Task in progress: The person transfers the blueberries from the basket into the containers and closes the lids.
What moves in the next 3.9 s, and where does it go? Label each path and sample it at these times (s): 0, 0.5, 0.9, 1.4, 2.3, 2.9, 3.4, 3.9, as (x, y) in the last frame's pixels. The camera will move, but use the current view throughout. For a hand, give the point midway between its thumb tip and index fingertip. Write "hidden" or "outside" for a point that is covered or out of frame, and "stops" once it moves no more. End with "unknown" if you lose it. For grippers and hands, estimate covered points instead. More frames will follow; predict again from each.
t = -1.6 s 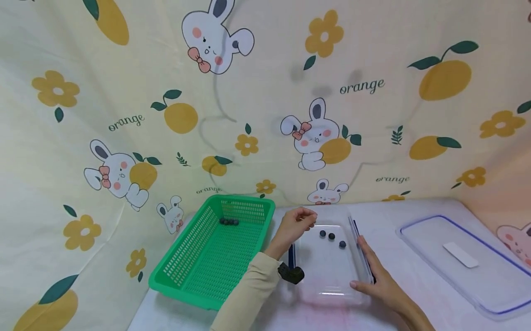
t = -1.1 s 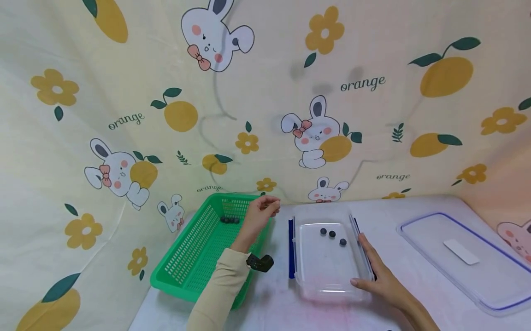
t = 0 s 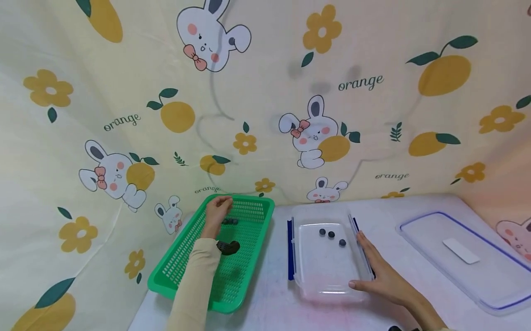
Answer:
blueberry: (236, 222) (236, 222) hidden hidden hidden hidden (231, 207) (234, 200)
left hand: (237, 198) (237, 210) (241, 218) (243, 220) (240, 222) (238, 218) (236, 207) (239, 199)

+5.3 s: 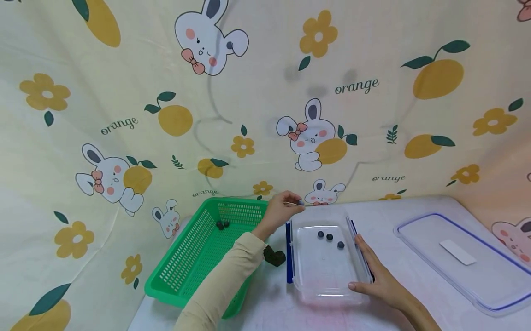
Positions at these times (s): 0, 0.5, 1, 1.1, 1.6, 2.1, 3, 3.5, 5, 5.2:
blueberry: (300, 202) (320, 214) (325, 221) (326, 223) (324, 229) (326, 231) (338, 226) stops
left hand: (308, 204) (327, 216) (331, 223) (332, 225) (331, 231) (332, 233) (331, 223) (327, 209) (236, 190) (228, 194)

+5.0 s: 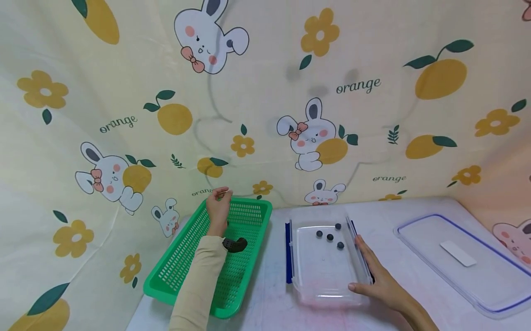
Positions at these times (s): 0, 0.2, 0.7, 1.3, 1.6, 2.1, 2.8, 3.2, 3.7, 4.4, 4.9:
blueberry: (220, 226) (220, 226) (220, 226) (220, 226) (220, 226) (220, 226) (220, 225) (221, 219) (224, 210) (238, 196) (266, 201)
left hand: (235, 190) (227, 193) (220, 211) (224, 223) (225, 223) (228, 226) (228, 227) (227, 219) (229, 210) (245, 197) (272, 201)

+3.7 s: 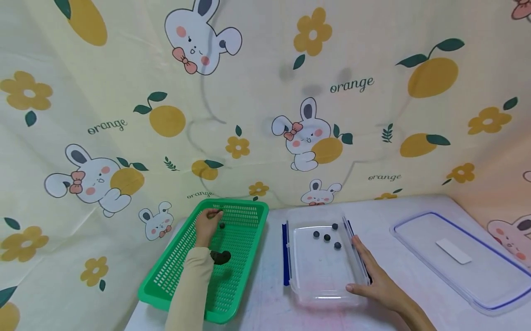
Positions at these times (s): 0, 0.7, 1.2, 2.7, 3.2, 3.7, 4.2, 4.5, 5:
blueberry: (220, 211) (233, 198) (262, 202) (325, 222) (332, 232) (335, 239) stops
left hand: (225, 211) (241, 198) (268, 202) (330, 224) (337, 234) (338, 240) (337, 240) (338, 236) (335, 217)

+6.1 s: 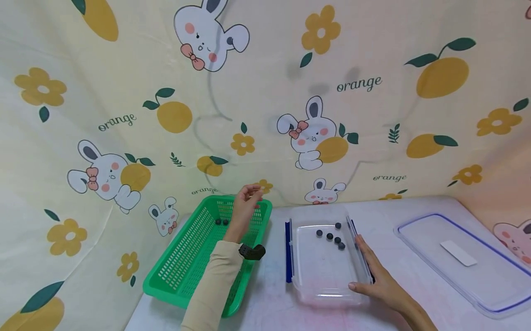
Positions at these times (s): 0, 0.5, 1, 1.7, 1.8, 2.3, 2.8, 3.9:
left hand: (266, 189) (231, 200) (228, 214) (234, 219) (234, 220) (235, 226) (237, 224) (235, 221)

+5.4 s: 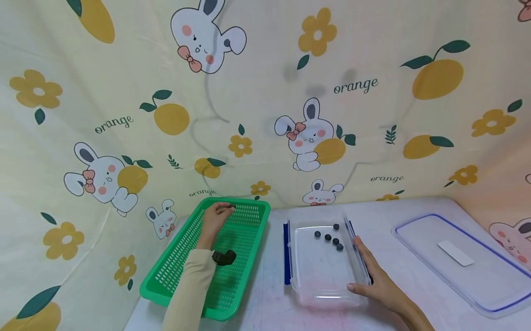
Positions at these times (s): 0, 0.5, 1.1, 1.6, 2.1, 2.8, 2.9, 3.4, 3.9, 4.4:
blueberry: (232, 207) (251, 207) (288, 212) (317, 212) (329, 222) (338, 238) (339, 239) (339, 238) (339, 233) (339, 233)
left hand: (238, 206) (257, 207) (292, 213) (321, 212) (334, 223) (342, 239) (342, 240) (342, 239) (341, 226) (334, 210)

